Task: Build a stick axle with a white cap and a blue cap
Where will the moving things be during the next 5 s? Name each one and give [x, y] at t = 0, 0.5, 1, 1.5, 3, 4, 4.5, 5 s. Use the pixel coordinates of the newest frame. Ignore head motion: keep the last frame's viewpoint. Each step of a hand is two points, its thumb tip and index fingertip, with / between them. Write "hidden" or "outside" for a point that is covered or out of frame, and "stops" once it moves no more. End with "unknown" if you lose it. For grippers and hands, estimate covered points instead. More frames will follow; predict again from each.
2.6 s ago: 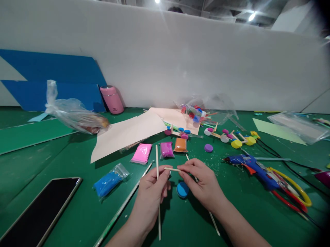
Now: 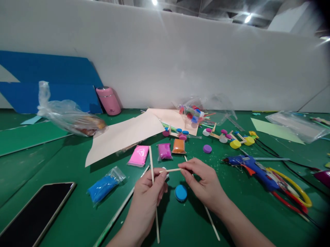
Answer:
long wooden stick: [154, 192] [153, 193] [151, 193] [163, 181] [164, 195] [162, 198] [161, 200] [158, 198]
short wooden stick: [172, 170] [173, 168] [176, 165] [180, 166] [173, 185] [170, 188] [170, 188] [165, 188]
scissors with red and yellow handles: [282, 186] [282, 186] [282, 186] [282, 186] [282, 186] [286, 185] [271, 184] [252, 182]
left hand: [166, 171]/[169, 175] [165, 169]/[168, 171] [158, 164]/[165, 167] [170, 178]/[177, 167] [177, 171]/[178, 182] [174, 176]/[175, 184] [173, 178]/[174, 185] [170, 175]/[171, 183]
right hand: [184, 171]/[177, 168] [185, 169]/[180, 171] [188, 167]/[183, 169] [189, 168]/[184, 171] [252, 173]/[250, 166] [288, 186]/[285, 180] unknown

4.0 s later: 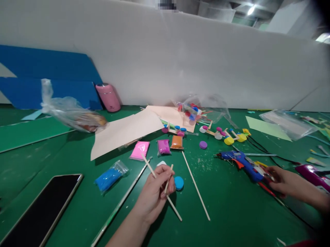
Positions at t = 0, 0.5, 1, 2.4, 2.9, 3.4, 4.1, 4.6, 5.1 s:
long wooden stick: [161, 187] [161, 188] [158, 187] [151, 182] [154, 183] [151, 180] [148, 184] stops
short wooden stick: [169, 178] [168, 179] [164, 178] [164, 173] [179, 157] [171, 163] [166, 173] stops
scissors with red and yellow handles: [268, 176] [255, 175] [238, 174] [196, 196] [206, 181] [200, 188] [195, 198] stops
left hand: [171, 169]/[173, 175] [171, 170]/[172, 176] [168, 168]/[169, 175] [170, 172]/[169, 176] [159, 161]/[170, 167] [173, 170]/[170, 162] [171, 175]/[174, 170] [170, 174]/[172, 171] [170, 173]/[171, 170]

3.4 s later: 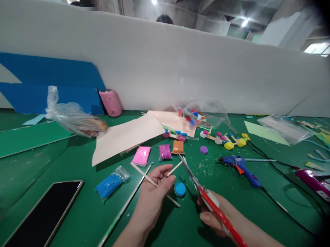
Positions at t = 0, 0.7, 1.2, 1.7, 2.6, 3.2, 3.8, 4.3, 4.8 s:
long wooden stick: [156, 185] [152, 190] [152, 190] [151, 190] [153, 191] [152, 186] [138, 184] [157, 196] [151, 201]
short wooden stick: [175, 169] [170, 178] [170, 178] [169, 177] [171, 177] [174, 171] [181, 168] [204, 160] [190, 165]
scissors with red and yellow handles: [203, 193] [198, 205] [199, 206] [197, 207] [196, 208] [196, 204] [204, 200] [225, 193] [211, 197]
left hand: [176, 176]/[173, 168] [175, 180]/[177, 175] [174, 179]/[176, 176] [173, 178]/[175, 175] [175, 178]/[175, 172] [172, 175]/[172, 172] [154, 173]/[160, 173] [167, 183]/[164, 190] [175, 178]/[175, 171]
right hand: [201, 213]/[202, 208] [200, 235]/[196, 224] [199, 205]/[195, 224] [195, 204]/[188, 220] [191, 237]/[190, 229] [190, 228]/[189, 219] [200, 222]/[197, 210] [217, 208]/[215, 202] [207, 218]/[203, 211]

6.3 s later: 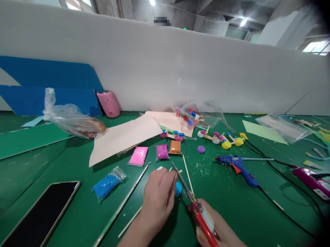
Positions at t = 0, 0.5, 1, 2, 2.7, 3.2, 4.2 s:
left hand: [172, 180]/[178, 181] [174, 183]/[180, 182] [175, 182]/[180, 185] [178, 177]/[178, 186] [179, 177]/[178, 184] [178, 176]/[176, 187] [173, 174]/[177, 184]
right hand: [199, 210]/[198, 219] [190, 214]/[191, 220] [189, 240]/[189, 214] [194, 229]/[196, 215] [198, 223]/[200, 217] [198, 227]/[200, 219] [195, 226]/[199, 215]

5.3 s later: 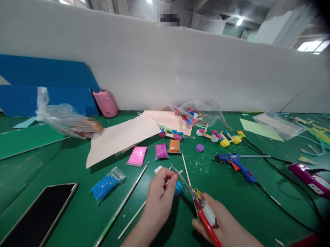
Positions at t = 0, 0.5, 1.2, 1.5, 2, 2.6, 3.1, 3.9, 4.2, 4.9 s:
left hand: [177, 175]/[177, 184] [177, 174]/[177, 180] [176, 179]/[179, 181] [176, 177]/[178, 184] [176, 179]/[178, 185] [174, 183]/[180, 187] [175, 179]/[178, 183] [179, 175]/[176, 183] [178, 175]/[174, 183] [178, 179]/[180, 186]
right hand: [192, 223]/[198, 214] [193, 220]/[195, 209] [191, 224]/[198, 216] [195, 223]/[200, 217] [194, 228]/[200, 219] [201, 229]/[199, 224] [192, 225]/[194, 214] [196, 222]/[199, 212] [197, 219]/[200, 210] [197, 218]/[201, 209]

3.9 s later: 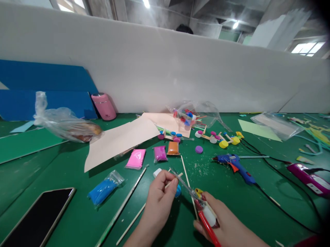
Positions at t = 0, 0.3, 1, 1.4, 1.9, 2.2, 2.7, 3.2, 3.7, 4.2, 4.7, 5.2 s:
short wooden stick: [174, 181] [174, 181] [173, 181] [175, 182] [174, 180] [173, 181] [173, 182] [174, 181] [175, 184] [178, 186] [170, 181] [168, 176]
scissors with red and yellow handles: [199, 204] [199, 204] [200, 204] [201, 205] [200, 203] [201, 201] [202, 202] [201, 203] [202, 206] [204, 213] [211, 201] [218, 190]
left hand: [178, 177]/[175, 186] [177, 177]/[174, 186] [177, 181]/[179, 188] [179, 179]/[177, 188] [176, 178]/[176, 187] [177, 178]/[178, 186] [178, 181]/[181, 187] [178, 183]/[182, 188] [175, 185]/[178, 195] [176, 188]/[179, 198] [172, 181]/[176, 191] [170, 171]/[176, 174]
right hand: [196, 225]/[199, 214] [196, 222]/[200, 212] [197, 221]/[200, 212] [198, 223]/[202, 215] [198, 221]/[198, 210] [198, 220]/[200, 211] [200, 222]/[200, 209] [199, 224]/[200, 213] [201, 232]/[199, 217] [196, 229]/[196, 240] unknown

